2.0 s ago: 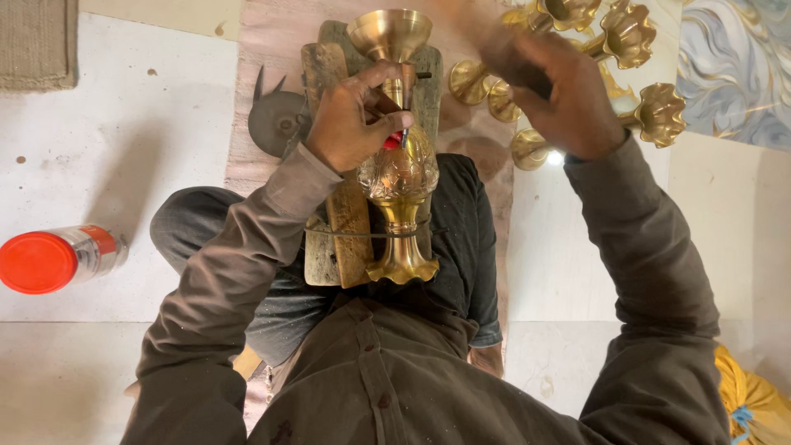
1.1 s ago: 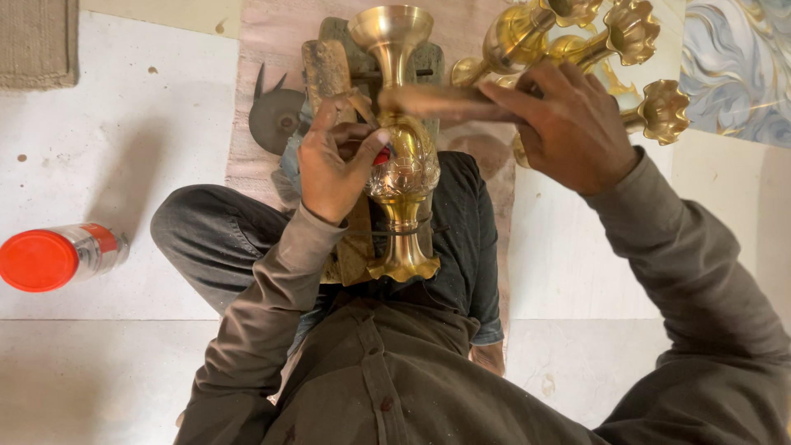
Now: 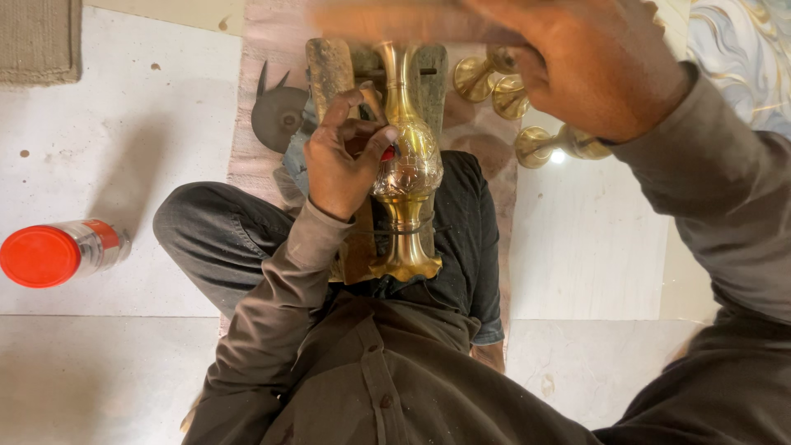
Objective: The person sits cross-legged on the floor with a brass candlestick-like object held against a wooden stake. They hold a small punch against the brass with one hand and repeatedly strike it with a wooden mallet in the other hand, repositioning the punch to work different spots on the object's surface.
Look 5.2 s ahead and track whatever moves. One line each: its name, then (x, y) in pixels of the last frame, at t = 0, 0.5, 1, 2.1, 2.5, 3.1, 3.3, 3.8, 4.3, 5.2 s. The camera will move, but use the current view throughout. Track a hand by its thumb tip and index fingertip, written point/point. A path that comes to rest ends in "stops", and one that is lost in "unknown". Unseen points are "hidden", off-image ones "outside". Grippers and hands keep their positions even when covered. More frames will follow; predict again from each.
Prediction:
flat wooden mallet: (451, 21) (477, 13) (493, 14) (470, 45) (478, 54) (491, 24) (482, 24) (517, 26) (476, 40) (506, 23)
small engraving punch: (377, 111) (373, 113) (384, 109) (388, 108) (390, 109) (389, 107) (392, 108) stops
left hand: (391, 130)/(366, 91) (389, 130)/(359, 93) (394, 127)/(375, 91) (397, 126)/(381, 90) (398, 128)/(384, 90) (398, 122)/(382, 88) (398, 124)/(382, 87) (402, 127)/(387, 83) stops
right hand: (509, 44)/outside (520, 46)/(499, 8) (532, 43)/(505, 6) (550, 55)/(502, 12) (546, 70)/(505, 25) (526, 57)/(501, 5) (532, 57)/(497, 12) (534, 61)/outside (546, 63)/(507, 13) (517, 59)/outside

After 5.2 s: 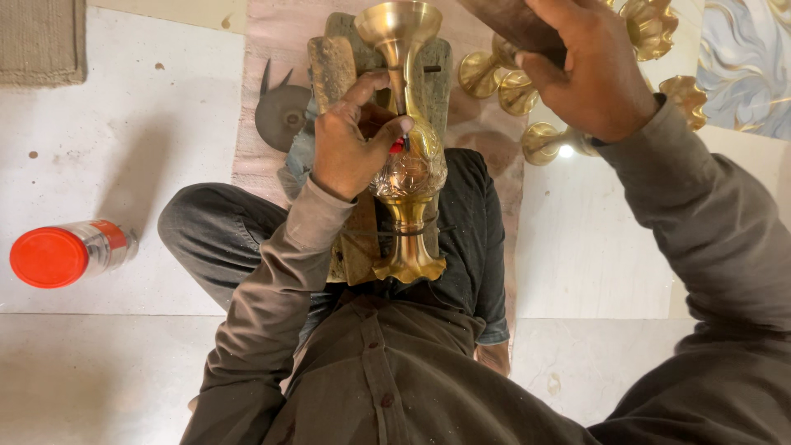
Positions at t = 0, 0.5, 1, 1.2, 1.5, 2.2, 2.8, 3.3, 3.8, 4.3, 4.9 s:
flat wooden mallet: (513, 19) (513, 29) (478, 61) (472, 50) (469, 36) (465, 38) (518, 42) (483, 93) (514, 35) (520, 35) (477, 47)
left hand: (404, 118)/(392, 79) (409, 125)/(396, 80) (406, 116)/(388, 77) (406, 117)/(390, 76) (406, 117)/(389, 77) (410, 121)/(401, 78) (413, 128)/(410, 81) (405, 113)/(387, 65) (404, 114)/(388, 65) (407, 116)/(392, 64) (408, 116)/(397, 66)
right hand: (524, 55)/outside (548, 67)/(506, 21) (543, 77)/(504, 36) (544, 72)/(508, 28) (533, 52)/(496, 6) (530, 65)/(502, 14) (522, 83)/(527, 16) (541, 108)/(501, 75) (529, 74)/(524, 1) (523, 68)/outside (542, 74)/(506, 20)

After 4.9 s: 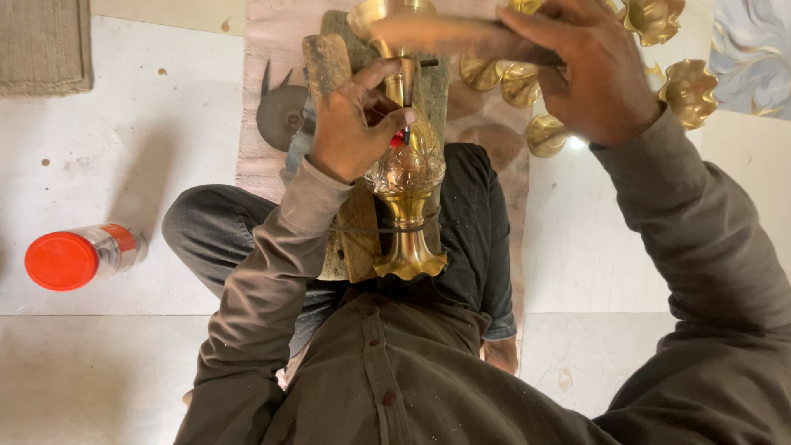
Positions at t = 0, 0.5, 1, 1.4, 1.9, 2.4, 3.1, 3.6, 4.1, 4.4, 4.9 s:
flat wooden mallet: (476, 38) (482, 48) (491, 113) (487, 139) (488, 146) (518, 49) (503, 18) (506, 19) (499, 30) (480, 37) (498, 24)
small engraving punch: (407, 96) (402, 91) (316, 89) (384, 78) (396, 83) (395, 80) (403, 78) (409, 76) (412, 80) stops
left hand: (408, 112)/(397, 61) (403, 106)/(396, 62) (326, 103)/(304, 64) (388, 102)/(381, 49) (398, 106)/(388, 56) (400, 100)/(384, 51) (412, 94)/(402, 44) (419, 93)/(410, 38) (420, 95)/(419, 36) (422, 104)/(426, 45) (424, 101)/(430, 41)
right hand: (544, 63)/(505, 9) (552, 89)/(520, 27) (498, 177)/(514, 131) (507, 190)/(513, 140) (530, 178)/(514, 137) (571, 99)/(558, 37) (521, 59)/outside (518, 64)/outside (523, 69)/(508, 21) (527, 77)/(504, 21) (521, 77)/(519, 20)

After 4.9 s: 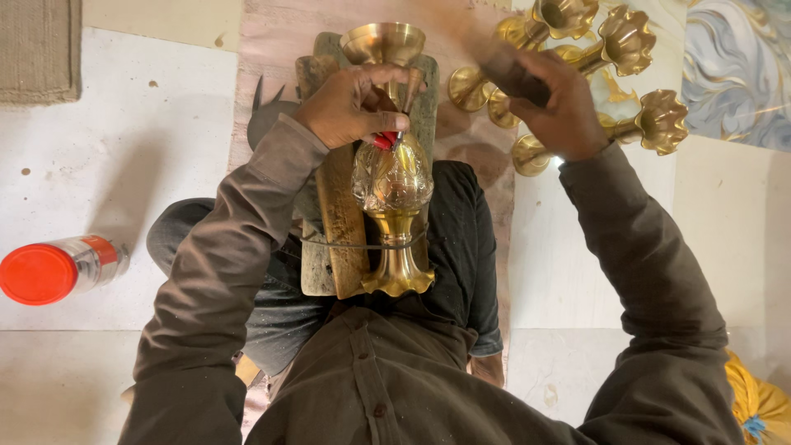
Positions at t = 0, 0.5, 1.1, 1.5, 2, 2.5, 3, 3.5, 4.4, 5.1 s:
flat wooden mallet: (484, 49) (506, 57) (471, 73) (517, 60) (527, 58) (526, 63) (526, 65) (540, 66) (534, 65) (490, 83)
small engraving punch: (408, 101) (408, 104) (408, 107) (409, 109) (409, 111) (410, 112) (411, 114) (411, 117) stops
left hand: (413, 120)/(419, 63) (410, 123)/(422, 70) (408, 126)/(419, 73) (408, 129)/(426, 82) (408, 132)/(427, 81) (408, 133)/(426, 85) (406, 134)/(426, 92) (405, 139)/(427, 97) (408, 140)/(427, 91) (402, 144)/(425, 100)
right hand: (506, 100)/(504, 47) (506, 96)/(513, 44) (520, 109)/(501, 62) (512, 103)/(517, 42) (518, 103)/(531, 41) (514, 110)/(518, 63) (513, 115)/(519, 66) (526, 113)/(537, 80) (528, 119)/(540, 61) (531, 124)/(526, 74)

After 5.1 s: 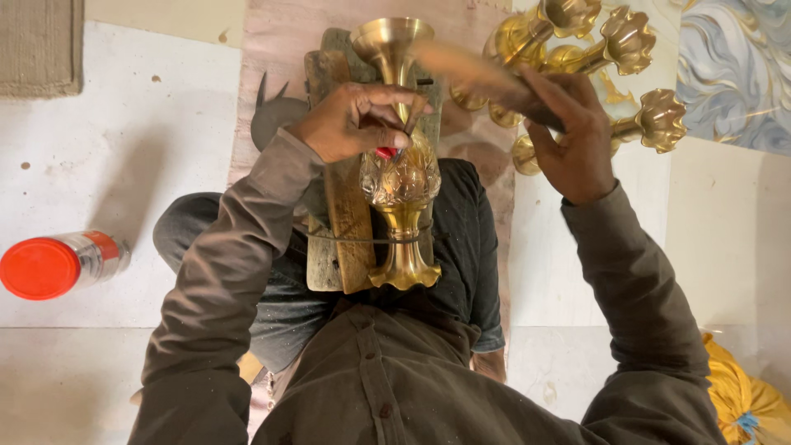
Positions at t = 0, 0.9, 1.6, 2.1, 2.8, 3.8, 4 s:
flat wooden mallet: (492, 83) (527, 79) (549, 67) (554, 64) (536, 72) (500, 116) (503, 112)
small engraving punch: (412, 121) (409, 127) (411, 127) (409, 130) (406, 134) (391, 135) (327, 98)
left hand: (405, 142)/(428, 99) (401, 148)/(424, 108) (402, 147)/(425, 104) (399, 150)/(423, 105) (398, 155)/(422, 119) (391, 150)/(405, 123) (338, 99)/(329, 65)
right hand: (532, 124)/(527, 75) (532, 117)/(521, 79) (535, 122)/(556, 59) (542, 119)/(554, 60) (537, 116)/(547, 67) (555, 134)/(527, 99) (532, 168)/(537, 115)

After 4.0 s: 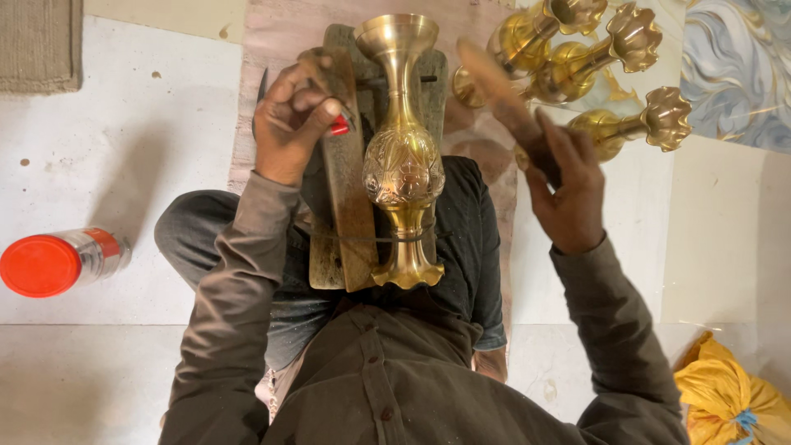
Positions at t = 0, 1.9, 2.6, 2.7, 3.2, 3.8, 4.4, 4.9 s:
flat wooden mallet: (507, 109) (481, 30) (453, 31) (454, 26) (455, 31) (457, 36) (497, 17) (509, 16)
small engraving punch: (329, 94) (392, 94) (389, 98) (386, 93) (391, 98) (391, 100) stops
left hand: (341, 96)/(331, 61) (403, 107)/(385, 60) (398, 105)/(381, 69) (396, 105)/(382, 69) (397, 109)/(382, 75) (397, 109)/(382, 83) (400, 117)/(384, 85) (400, 117)/(384, 88)
right hand: (536, 166)/(541, 113) (522, 58)/(488, 17) (526, 51)/(502, 21) (527, 44)/(506, 18) unknown

